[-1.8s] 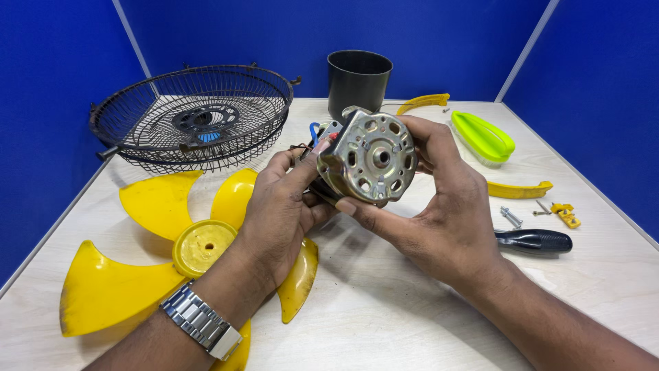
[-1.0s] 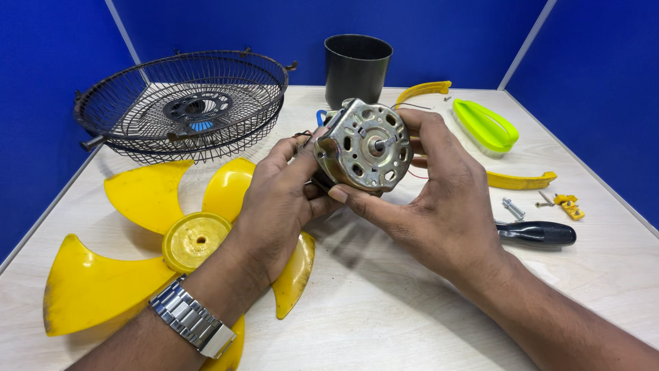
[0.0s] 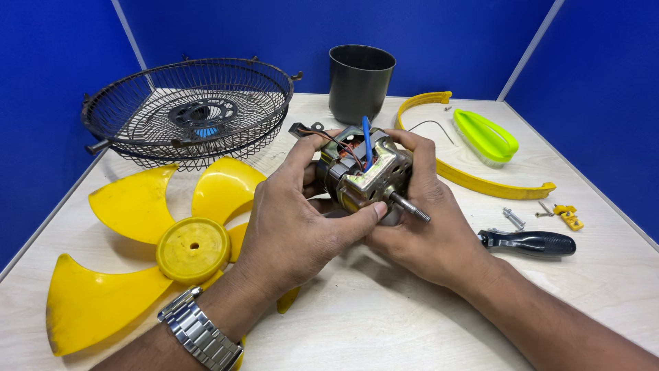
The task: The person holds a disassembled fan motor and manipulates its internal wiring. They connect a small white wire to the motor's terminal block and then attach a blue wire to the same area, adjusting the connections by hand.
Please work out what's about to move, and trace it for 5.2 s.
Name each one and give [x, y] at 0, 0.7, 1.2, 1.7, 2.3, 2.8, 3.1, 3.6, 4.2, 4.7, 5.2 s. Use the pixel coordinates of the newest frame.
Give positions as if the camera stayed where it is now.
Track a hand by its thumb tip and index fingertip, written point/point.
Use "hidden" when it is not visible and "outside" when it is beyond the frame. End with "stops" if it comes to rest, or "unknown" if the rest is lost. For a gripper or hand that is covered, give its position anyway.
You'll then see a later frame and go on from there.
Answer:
metal fan motor: [364, 173] [364, 178] [372, 175] [381, 170] [381, 165] [381, 163] [379, 164] [383, 168] [383, 164] [381, 173] [389, 185]
left hand: [379, 212]/[343, 137] [386, 201]/[353, 166] [338, 167]/[353, 150] [340, 158]/[355, 143] [333, 156]/[352, 144] [332, 156]/[349, 141] [330, 158]/[347, 147] [329, 158]/[347, 153] [332, 151]/[354, 153] [343, 156]/[361, 174] [342, 157]/[367, 170]
right hand: [356, 221]/[393, 135] [363, 215]/[379, 151] [356, 201]/[381, 164] [354, 204]/[405, 135] [355, 209]/[408, 136] [352, 201]/[405, 136] [352, 197]/[400, 136] [357, 194]/[408, 141] [353, 199]/[398, 133] [376, 222]/[393, 124] [414, 237]/[397, 101]

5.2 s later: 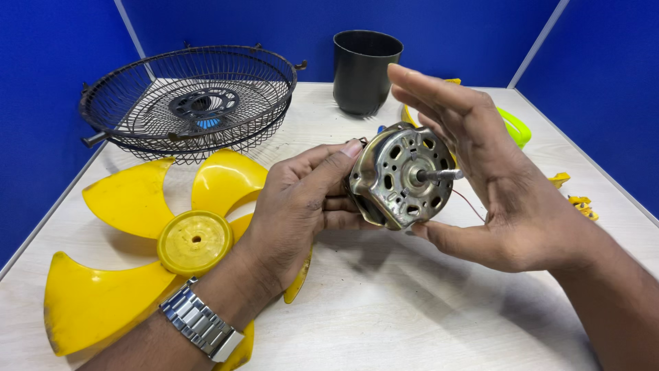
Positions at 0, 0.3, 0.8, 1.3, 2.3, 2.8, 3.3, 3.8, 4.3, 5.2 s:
metal fan motor: [399, 176] [386, 137] [375, 136] [373, 139] [377, 147] [381, 147] [386, 166] [386, 170] [380, 177] [374, 171]
left hand: [351, 146]/[377, 160] [330, 133]/[344, 124] [324, 129]/[338, 125] [316, 123]/[349, 134] [334, 147]/[347, 129] [334, 136]/[356, 141] [333, 134]/[362, 163] [331, 139]/[362, 185] [321, 134]/[372, 176] [377, 167]/[377, 147]
right hand: [427, 231]/[414, 85] [373, 179]/[465, 96] [384, 188]/[413, 86] [387, 193]/[404, 94] [384, 198]/[411, 121] [442, 129]/[406, 121] [445, 119]/[387, 143] [441, 126]/[385, 165] [424, 143]/[377, 164] [419, 162]/[400, 122]

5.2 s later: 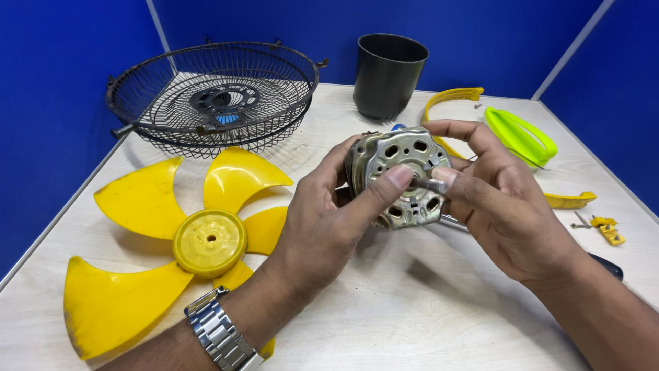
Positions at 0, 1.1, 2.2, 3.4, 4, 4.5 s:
metal fan motor: [398, 177] [403, 184] [394, 197] [411, 191] [401, 178] [413, 192]
left hand: [406, 174]/[403, 153] [393, 167]/[396, 155] [403, 166]/[380, 191] [418, 164]/[370, 172] [405, 130]/[373, 147] [368, 90]/[363, 124]
right hand: [448, 171]/[427, 128] [420, 182]/[415, 151] [415, 181]/[394, 155] [560, 214]/[570, 217] [542, 229]/[559, 228] [539, 222]/[547, 221]

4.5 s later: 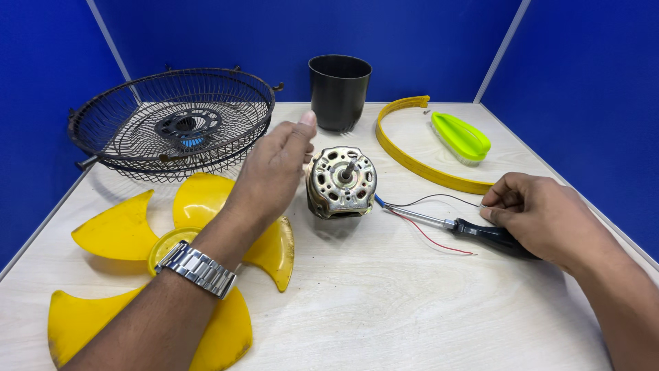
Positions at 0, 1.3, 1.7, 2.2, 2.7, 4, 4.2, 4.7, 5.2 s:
left hand: [312, 113]/[317, 142] [360, 187]/[363, 173] [353, 171]/[357, 170] [362, 187]/[357, 160] [357, 172]/[356, 172] [357, 171]/[357, 177] [351, 169]/[351, 158] [358, 182]/[347, 158] [362, 192]/[350, 161]
right hand: [485, 215]/[492, 213] [381, 194]/[383, 178] [390, 178]/[381, 173] [396, 171]/[387, 165] stops

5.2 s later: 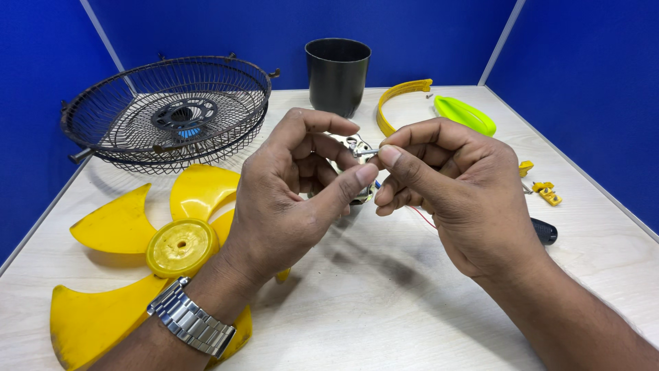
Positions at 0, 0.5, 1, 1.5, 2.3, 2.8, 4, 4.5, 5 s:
small silver bolt: [368, 153] [367, 155] [372, 152] [360, 161] [365, 170] [368, 176] [360, 176] [327, 231] [327, 231]
left hand: [361, 173]/[348, 140] [353, 143]/[359, 159] [357, 149]/[358, 154] [346, 138]/[346, 186] [365, 165]/[346, 181] [356, 149]/[360, 197] [353, 146]/[354, 194] [330, 127]/[323, 172] [327, 122]/[314, 167]
right hand: [394, 152]/[385, 147] [394, 154]/[384, 146] [394, 154]/[386, 145] [380, 172]/[376, 157] [380, 172]/[367, 171] [371, 185]/[369, 166] [376, 188]/[373, 163] [395, 187]/[390, 182] [352, 351]/[356, 251]

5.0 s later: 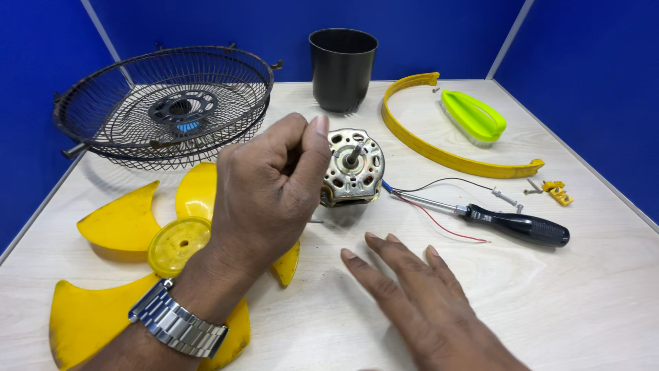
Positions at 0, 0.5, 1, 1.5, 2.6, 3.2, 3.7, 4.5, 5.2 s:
metal fan motor: [352, 168] [352, 168] [338, 163] [324, 161] [324, 161] [324, 161] [324, 161] [324, 161] [334, 167]
small silver bolt: [317, 221] hidden hidden hidden [354, 229] [364, 197] [365, 199] hidden hidden
yellow fan blade: [183, 243] [183, 243] [187, 245] [209, 250] [200, 258] stops
left hand: [325, 120]/[312, 166] [307, 111]/[299, 150] [297, 105]/[294, 141] [281, 104]/[279, 124] [260, 116]/[266, 112] [198, 135]/[194, 134] [212, 132]/[222, 134] [300, 162]/[282, 152] [330, 177]/[293, 159]
right hand: [349, 356]/[355, 252] [320, 258]/[305, 209] [342, 252]/[309, 198] [371, 249]/[333, 224] [378, 224]/[364, 216] [376, 204]/[377, 202] [371, 205]/[368, 197] [372, 164]/[385, 149] [353, 158]/[359, 144]

